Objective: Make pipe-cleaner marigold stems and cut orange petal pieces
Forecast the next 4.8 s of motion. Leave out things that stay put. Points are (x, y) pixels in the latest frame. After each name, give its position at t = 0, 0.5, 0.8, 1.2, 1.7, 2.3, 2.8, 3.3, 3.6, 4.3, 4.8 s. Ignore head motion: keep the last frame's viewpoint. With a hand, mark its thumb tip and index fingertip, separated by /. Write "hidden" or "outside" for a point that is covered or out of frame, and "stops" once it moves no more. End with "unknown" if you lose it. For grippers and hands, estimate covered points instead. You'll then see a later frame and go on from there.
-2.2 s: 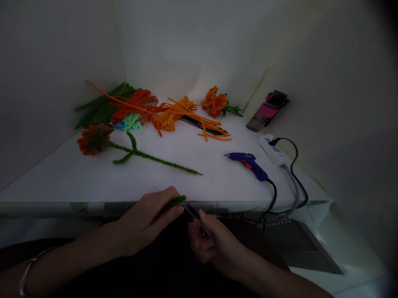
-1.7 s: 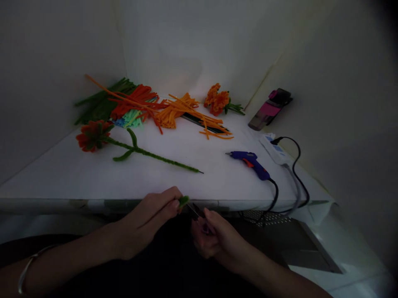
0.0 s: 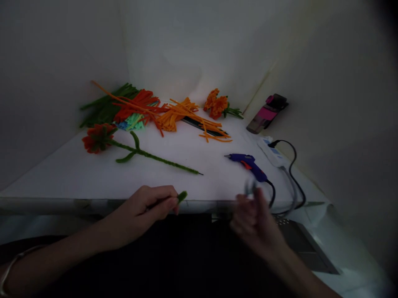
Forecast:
pink thread snips: (252, 195) (208, 227) (207, 223) (205, 223) (209, 226) (205, 240) (212, 248) (203, 233) (200, 238) (199, 240) (223, 199)
green pipe cleaner: (181, 197) (192, 215) (189, 210) (188, 208) (191, 215) (192, 232) (195, 231) (191, 226) (189, 230) (187, 232) (177, 220)
left hand: (176, 204)/(167, 221) (188, 216)/(182, 229) (187, 211)/(183, 223) (186, 209)/(182, 221) (188, 218)/(182, 232) (189, 232)/(180, 249) (189, 234)/(177, 251) (190, 232)/(179, 248) (188, 233)/(175, 249) (186, 235)/(169, 246) (176, 224)/(166, 238)
right hand: (256, 188)/(251, 215) (205, 209)/(207, 249) (206, 209)/(209, 248) (204, 209)/(208, 246) (202, 207)/(207, 246) (205, 222)/(212, 267) (208, 232)/(215, 279) (201, 214)/(206, 257) (201, 225)/(207, 264) (200, 228)/(208, 266) (231, 187)/(229, 210)

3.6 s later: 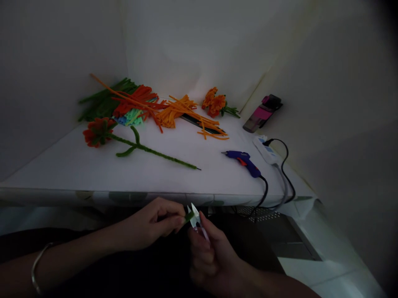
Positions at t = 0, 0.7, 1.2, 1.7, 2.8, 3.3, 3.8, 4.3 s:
pink thread snips: (198, 225) (198, 226) (220, 190) (200, 210) (195, 212) (194, 214) (189, 218) (193, 216)
green pipe cleaner: (188, 217) (187, 218) (178, 208) (184, 216) (181, 217) stops
left hand: (188, 220)/(176, 234) (186, 220)/(171, 231) (176, 211)/(167, 224) (184, 220)/(183, 222) (181, 222)/(182, 225) (177, 225)/(180, 224) (179, 221)/(181, 220) (179, 218)/(182, 217)
right hand: (200, 214)/(205, 247) (199, 216)/(206, 249) (228, 179)/(226, 200) (185, 216)/(188, 217) (183, 217)/(187, 220) (180, 220)/(184, 220) (180, 224)/(183, 224) (181, 221)/(185, 224)

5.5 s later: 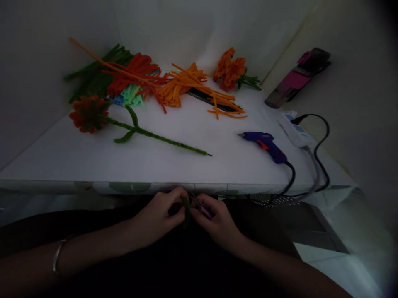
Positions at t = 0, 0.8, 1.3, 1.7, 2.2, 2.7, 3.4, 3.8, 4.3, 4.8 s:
pink thread snips: (201, 207) (210, 196) (259, 197) (220, 234) (207, 220) (208, 219) (209, 221) (210, 232) (206, 250) (215, 234)
green pipe cleaner: (187, 209) (205, 214) (207, 191) (194, 188) (195, 198) (198, 220) (197, 225) (199, 238) (196, 252) (203, 235)
left hand: (186, 209)/(191, 208) (189, 209)/(195, 211) (188, 197)/(185, 200) (178, 189)/(173, 189) (176, 202)/(179, 207) (184, 231)/(192, 236) (188, 248)/(197, 244) (195, 245)/(209, 201) (194, 267)/(218, 257) (194, 238)/(184, 255)
right hand: (191, 210)/(195, 214) (200, 210)/(203, 208) (255, 190)/(235, 209) (229, 235)/(210, 252) (211, 223)/(194, 246) (211, 222)/(200, 249) (211, 219)/(208, 246) (222, 241)/(215, 270) (216, 254)/(217, 288) (223, 234)/(224, 270)

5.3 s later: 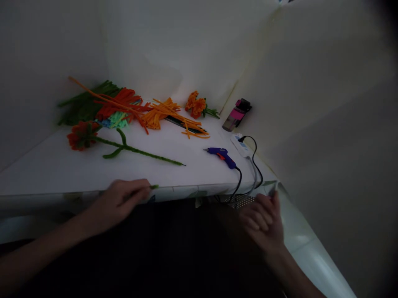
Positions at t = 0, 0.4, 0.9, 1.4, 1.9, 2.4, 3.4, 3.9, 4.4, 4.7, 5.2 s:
orange pipe-cleaner marigold with long green stem: (124, 147) (124, 147) (124, 147) (124, 147) (124, 147) (124, 147) (117, 168) (135, 215) stops
pink thread snips: (272, 195) (206, 189) (197, 179) (212, 143) (207, 151) (207, 159) stops
blue hot glue gun: (223, 155) (223, 155) (223, 155) (223, 155) (223, 155) (222, 152) (245, 140) (233, 169) (227, 173) (227, 173) (229, 170)
green pipe cleaner: (153, 187) (175, 201) (172, 171) (195, 149) (180, 146) (178, 153) (179, 75) (168, 156) (165, 159) stops
short green pipe-cleaner piece: hidden (196, 203) (179, 192) (160, 127) stops
left hand: (156, 194)/(147, 207) (176, 204)/(168, 215) (173, 171)/(170, 182) (197, 148)/(195, 152) (183, 148)/(177, 160) (176, 153)/(173, 156) (185, 91)/(174, 112) (175, 159)/(173, 176) (171, 161)/(169, 177) (170, 161)/(169, 177) (169, 162)/(165, 178)
right hand: (257, 192)/(248, 216) (199, 194)/(196, 200) (188, 181)/(190, 187) (201, 147)/(204, 154) (206, 153)/(206, 155) (225, 149)/(226, 149) (259, 141)/(236, 144) (247, 180)/(217, 176) (242, 188)/(212, 190) (241, 189)/(214, 191) (237, 187)/(217, 188)

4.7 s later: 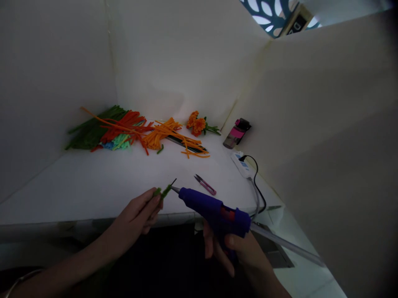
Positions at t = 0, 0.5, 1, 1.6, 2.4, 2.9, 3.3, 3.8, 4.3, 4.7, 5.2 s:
orange pipe-cleaner marigold with long green stem: (124, 257) (124, 257) (123, 258) (133, 255) (140, 263) (144, 272) (140, 271) (155, 252) (180, 214) (183, 215) (184, 216)
blue hot glue gun: (217, 214) (218, 212) (220, 210) (220, 177) (224, 178) (226, 182) stops
green pipe cleaner: (157, 192) (155, 194) (155, 196) (162, 209) (171, 205) (178, 216) (207, 201) (196, 218) (186, 215) (186, 218) (187, 219)
left hand: (162, 196)/(160, 212) (161, 197)/(157, 213) (160, 199)/(157, 214) (167, 212)/(161, 231) (179, 209)/(175, 224) (182, 221)/(177, 237) (175, 214)/(178, 227) (179, 212)/(183, 224) (180, 216)/(181, 228) (182, 209)/(179, 229) (182, 212)/(181, 231)
right hand: (227, 239)/(203, 235) (225, 236)/(206, 232) (224, 232)/(206, 230) (230, 177)/(207, 178) (224, 182)/(221, 182) (179, 215)/(178, 215) (210, 200)/(208, 201) (200, 223)/(201, 221) (189, 220)/(189, 218) (189, 220)/(190, 220) (189, 220)/(191, 221)

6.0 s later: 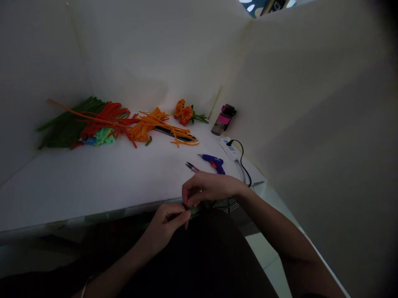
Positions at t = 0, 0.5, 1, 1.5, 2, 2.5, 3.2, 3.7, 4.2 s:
orange pipe-cleaner marigold with long green stem: (186, 208) hidden hidden hidden hidden hidden (174, 195) (174, 198) (179, 210)
green pipe cleaner: (193, 211) (191, 209) (188, 207) (185, 205) hidden hidden (174, 197) (175, 200) (183, 208)
left hand: (191, 210)/(183, 229) (183, 202)/(181, 211) (183, 198)/(186, 210) (181, 198)/(180, 212) (179, 197)/(181, 205) (176, 196)/(177, 210) (174, 190)/(172, 205) (172, 195)/(173, 210) (177, 205)/(172, 228)
right hand: (189, 205)/(187, 207) (177, 204)/(173, 203) (180, 194)/(176, 194) (178, 193)/(176, 193) (180, 193)/(178, 191) (181, 193)/(179, 192) (175, 204)/(179, 201) (176, 206)/(181, 214) (184, 208)/(187, 212)

